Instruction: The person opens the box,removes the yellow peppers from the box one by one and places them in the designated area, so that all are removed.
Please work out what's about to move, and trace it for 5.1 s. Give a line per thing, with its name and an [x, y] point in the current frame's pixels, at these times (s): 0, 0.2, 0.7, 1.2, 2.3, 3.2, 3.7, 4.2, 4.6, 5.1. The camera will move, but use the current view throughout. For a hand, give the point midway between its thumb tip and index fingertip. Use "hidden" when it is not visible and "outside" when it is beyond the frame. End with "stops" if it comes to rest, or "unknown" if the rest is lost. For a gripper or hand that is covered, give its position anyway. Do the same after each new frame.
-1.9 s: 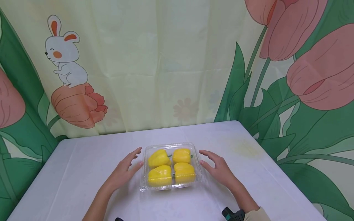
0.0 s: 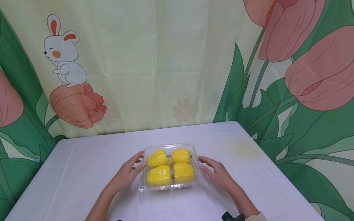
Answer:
right hand: [200, 162] [199, 163] [199, 165] [199, 168] [199, 172] [200, 175] [200, 176] stops

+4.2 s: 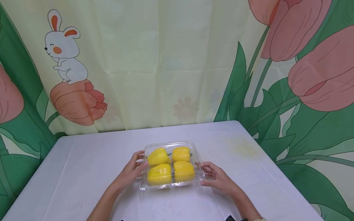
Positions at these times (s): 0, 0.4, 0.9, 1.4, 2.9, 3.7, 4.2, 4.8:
left hand: [149, 157] [149, 159] [149, 159] [149, 158] [147, 157] [144, 160] [145, 164] [145, 167]
right hand: [201, 175] [202, 176] [202, 177] [202, 178] [206, 170] [204, 161] [203, 157] [201, 155]

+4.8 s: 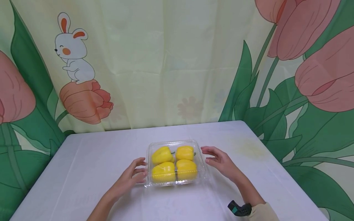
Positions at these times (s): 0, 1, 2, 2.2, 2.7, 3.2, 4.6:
left hand: [149, 165] [150, 171] [152, 175] [152, 175] [151, 174] [151, 173] [152, 181]
right hand: [205, 155] [203, 154] [199, 157] [199, 157] [199, 157] [199, 159] [198, 160]

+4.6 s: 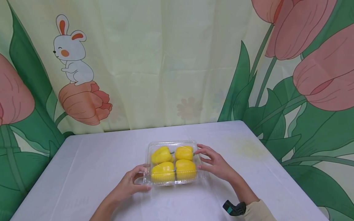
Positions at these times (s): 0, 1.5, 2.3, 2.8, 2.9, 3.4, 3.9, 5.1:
left hand: [151, 182] [147, 182] [151, 167] [151, 163] [152, 162] [152, 162] [152, 163] [150, 159]
right hand: [197, 160] [200, 156] [206, 149] [207, 149] [207, 149] [204, 154] [203, 153] [200, 152]

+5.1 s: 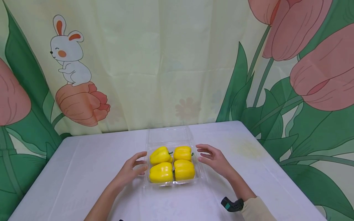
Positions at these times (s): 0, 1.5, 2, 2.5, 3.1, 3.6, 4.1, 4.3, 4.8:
right hand: [199, 152] [195, 150] [194, 150] [193, 150] [191, 150] [190, 150] stops

